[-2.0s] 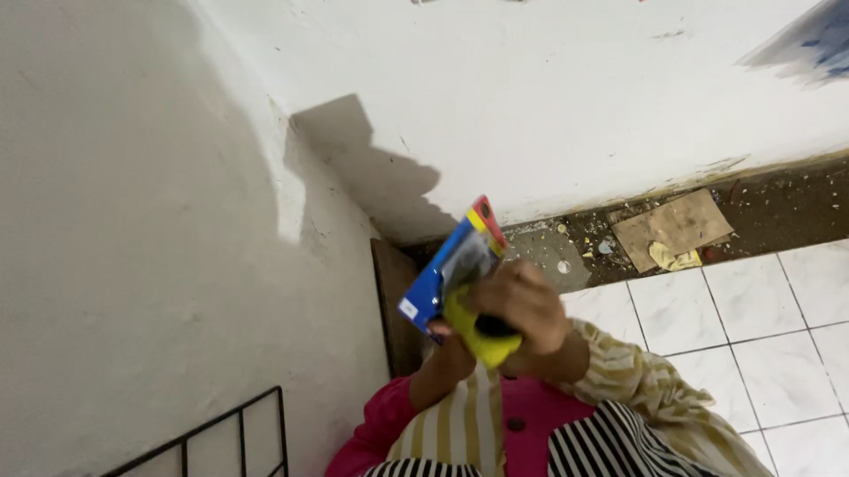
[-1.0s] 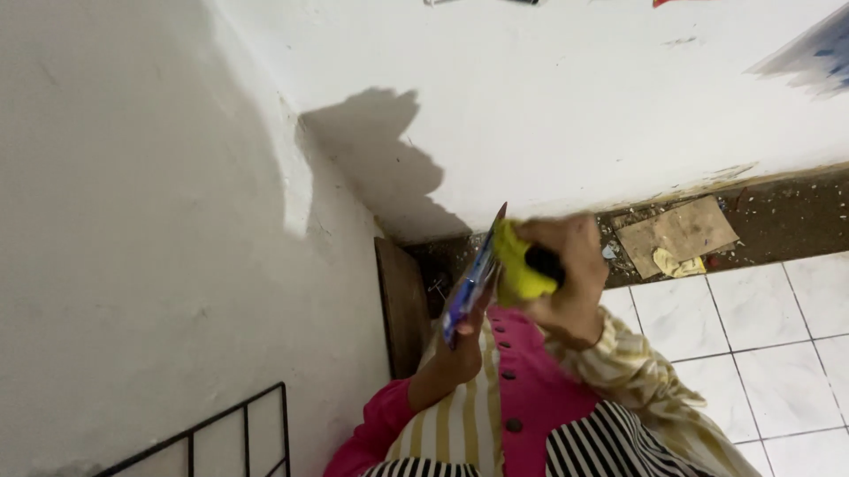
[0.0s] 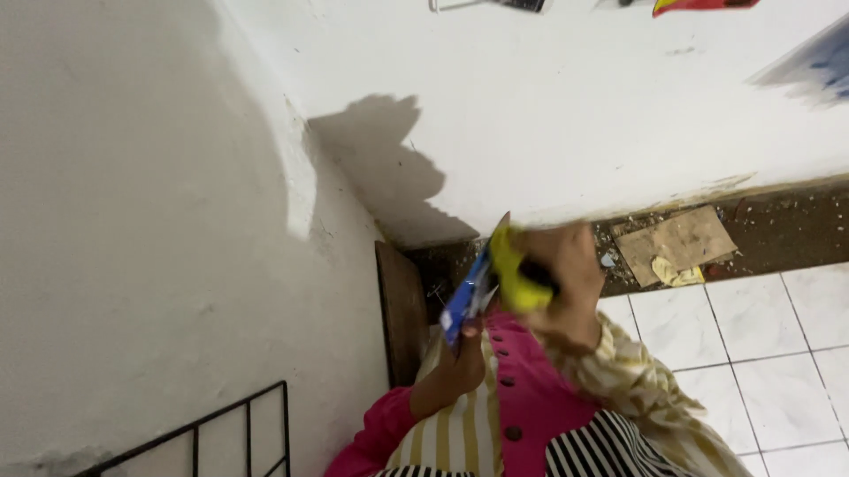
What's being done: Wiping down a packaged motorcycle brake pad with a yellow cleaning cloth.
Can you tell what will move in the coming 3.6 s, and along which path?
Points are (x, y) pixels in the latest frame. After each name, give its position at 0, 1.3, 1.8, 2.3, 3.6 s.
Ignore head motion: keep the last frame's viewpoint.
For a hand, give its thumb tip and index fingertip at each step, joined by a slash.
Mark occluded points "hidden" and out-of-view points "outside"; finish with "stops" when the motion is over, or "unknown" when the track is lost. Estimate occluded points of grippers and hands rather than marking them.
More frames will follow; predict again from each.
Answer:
yellow and black cleaning cloth: (519, 270) (478, 339) (521, 274) (523, 280) (488, 330)
left hand: (482, 335)/(461, 329) (463, 317)/(487, 302) (485, 322)/(484, 300) (479, 321)/(480, 292) (478, 320)/(478, 305)
right hand: (496, 280)/(505, 256) (470, 358)/(465, 329) (503, 273)/(510, 246) (505, 271)/(516, 247) (481, 311)/(485, 311)

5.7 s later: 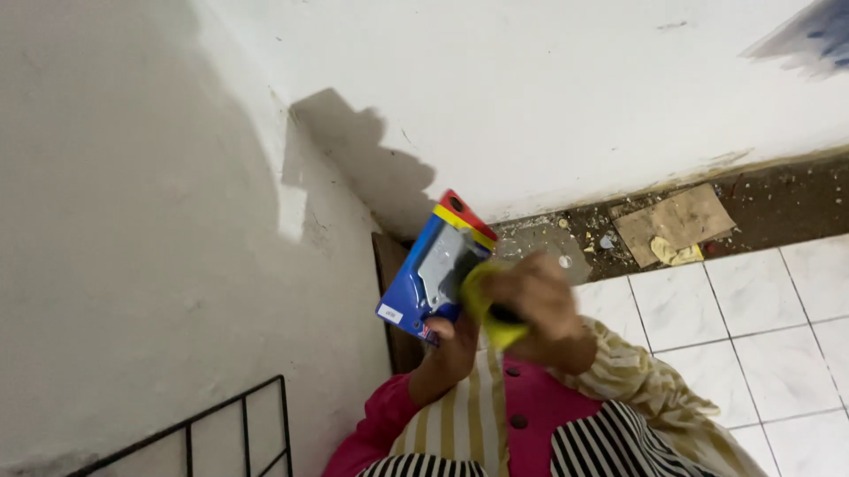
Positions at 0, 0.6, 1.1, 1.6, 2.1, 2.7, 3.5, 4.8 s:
blue packaged brake pad: (436, 269) (445, 266) (454, 271) (457, 264) (445, 264) (441, 267) (429, 274) (448, 272)
yellow and black cleaning cloth: (494, 305) (490, 314) (512, 272) (498, 297) (523, 271) (536, 270) (522, 288) (514, 299)
left hand: (431, 322)/(454, 312) (458, 313)/(475, 283) (466, 319)/(477, 301) (432, 317)/(427, 329) (408, 294)/(469, 268) (476, 301)/(468, 285) (464, 299)/(453, 280) (473, 300)/(465, 282)
right hand: (481, 329)/(480, 298) (477, 319)/(482, 283) (488, 300)/(490, 264) (480, 312)/(476, 284) (509, 262)/(510, 247) (516, 261)/(527, 247) (510, 283)/(510, 265) (506, 287)/(491, 283)

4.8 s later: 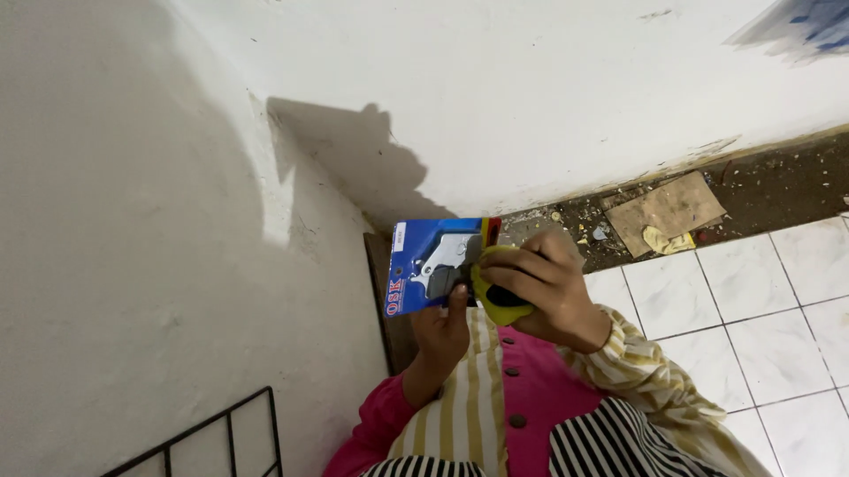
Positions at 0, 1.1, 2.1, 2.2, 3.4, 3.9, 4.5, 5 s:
blue packaged brake pad: (438, 265) (458, 286) (435, 262) (431, 261) (474, 265) (478, 255) (485, 246) (479, 244)
yellow and black cleaning cloth: (500, 286) (514, 296) (524, 266) (518, 276) (542, 265) (557, 252) (510, 269) (504, 282)
left hand: (464, 291)/(456, 274) (477, 294)/(471, 289) (443, 298)/(451, 280) (441, 299)/(447, 286) (471, 293)/(476, 308) (490, 294)/(489, 275) (484, 301)/(478, 272) (475, 289)/(476, 255)
right hand: (492, 275)/(477, 271) (486, 288)/(491, 276) (508, 258)/(508, 242) (509, 266)/(502, 251) (531, 255)/(526, 240) (537, 243)/(551, 222) (491, 265)/(498, 243) (501, 278)/(493, 253)

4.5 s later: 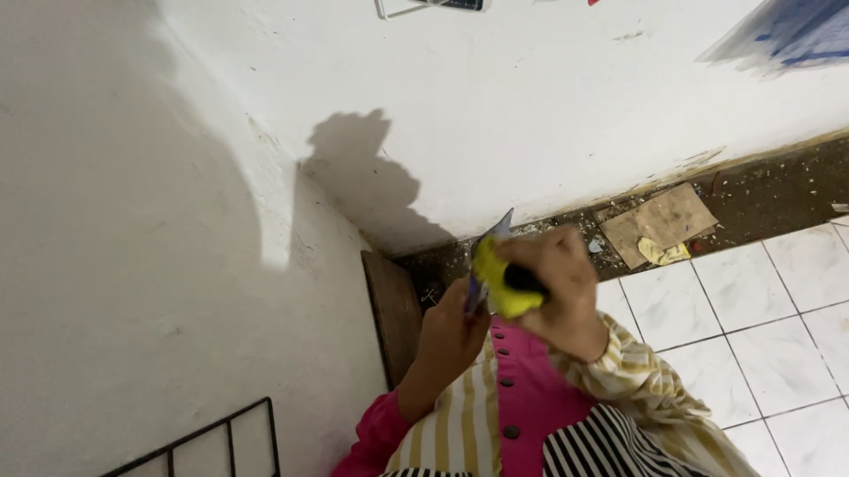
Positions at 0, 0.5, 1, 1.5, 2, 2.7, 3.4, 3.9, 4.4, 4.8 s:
blue packaged brake pad: (483, 258) (477, 257) (477, 266) (471, 270) (472, 261) (473, 250) (468, 259) (471, 260) (454, 262) (455, 263)
yellow and black cleaning cloth: (507, 280) (501, 292) (511, 264) (540, 264) (494, 271) (482, 312) (502, 267) (501, 277) (515, 260) (543, 258)
left hand: (484, 313)/(477, 285) (474, 301)/(474, 267) (478, 307)/(475, 282) (479, 313)/(477, 306) (480, 302)/(476, 295) (482, 305)/(476, 302) (483, 296)/(479, 296) (481, 299)/(484, 299) (470, 298)/(466, 306) (470, 298)/(469, 306)
right hand: (488, 276)/(494, 254) (498, 289)/(490, 265) (498, 272)/(499, 243) (519, 262)/(534, 231) (484, 281)/(477, 256) (483, 312)/(466, 292) (494, 277)/(473, 264) (509, 284)/(482, 269) (522, 265)/(494, 244) (524, 258)/(522, 239)

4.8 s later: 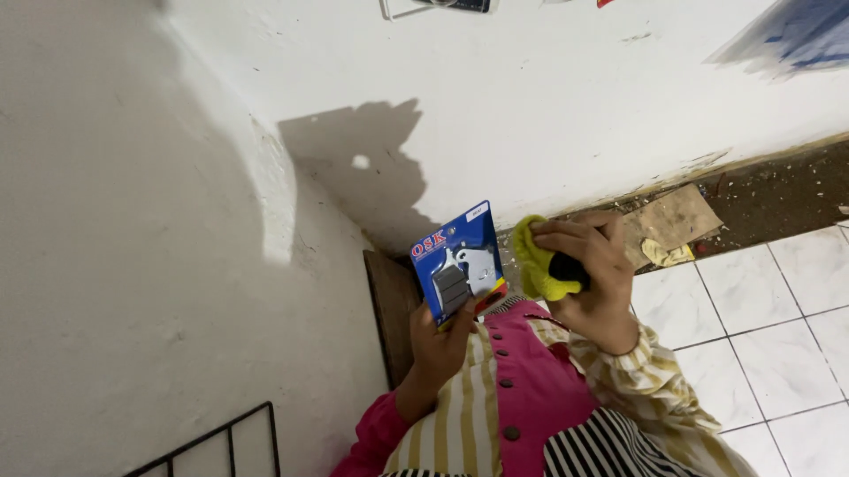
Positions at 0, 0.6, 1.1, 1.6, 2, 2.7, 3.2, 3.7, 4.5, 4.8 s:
blue packaged brake pad: (459, 264) (450, 268) (450, 267) (447, 271) (446, 272) (454, 275) (462, 270) (480, 278) (475, 275) (468, 269)
yellow and black cleaning cloth: (548, 260) (500, 303) (501, 300) (501, 305) (503, 306) (516, 315) (523, 310) (536, 288) (520, 283) (517, 293)
left hand: (473, 299)/(472, 307) (469, 301)/(467, 304) (468, 306)/(469, 318) (466, 316)/(465, 315) (463, 305)/(469, 320) (470, 308)/(476, 330) (482, 308)/(485, 335) (489, 313)/(485, 308) (492, 313)/(489, 310) (485, 309)/(473, 307)
right hand: (529, 260)/(527, 241) (497, 306)/(485, 284) (495, 299)/(483, 286) (496, 306)/(484, 288) (499, 311)/(489, 290) (504, 314)/(501, 297) (508, 314)/(502, 290) (531, 306)/(513, 281) (511, 291)/(492, 279) (507, 300)/(494, 286)

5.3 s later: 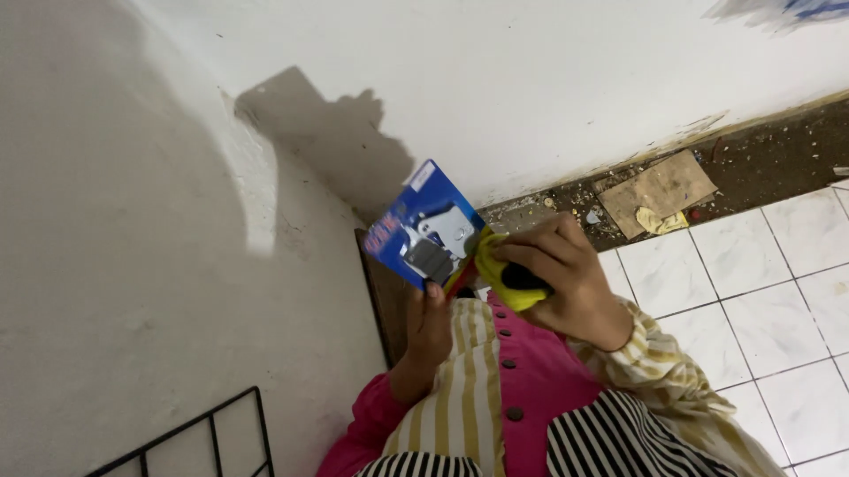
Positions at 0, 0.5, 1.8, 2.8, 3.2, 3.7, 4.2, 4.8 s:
blue packaged brake pad: (426, 231) (419, 241) (421, 222) (440, 237) (451, 228) (473, 228) (480, 214) (463, 245)
yellow and black cleaning cloth: (511, 273) (517, 264) (389, 420) (488, 235) (485, 265) (505, 243) (488, 266) (520, 238)
left hand: (434, 287)/(449, 268) (428, 289)/(440, 272) (426, 283)/(430, 273) (430, 289)/(449, 263) (443, 284)/(457, 255) (458, 283)/(466, 249) (451, 282)/(468, 255) (447, 285)/(464, 270)
right hand: (502, 273)/(492, 254) (508, 281)/(500, 242) (397, 406)/(383, 384) (471, 259)/(470, 216) (471, 271)/(470, 239) (483, 262)/(484, 235) (475, 271)/(480, 248) (502, 248)/(497, 232)

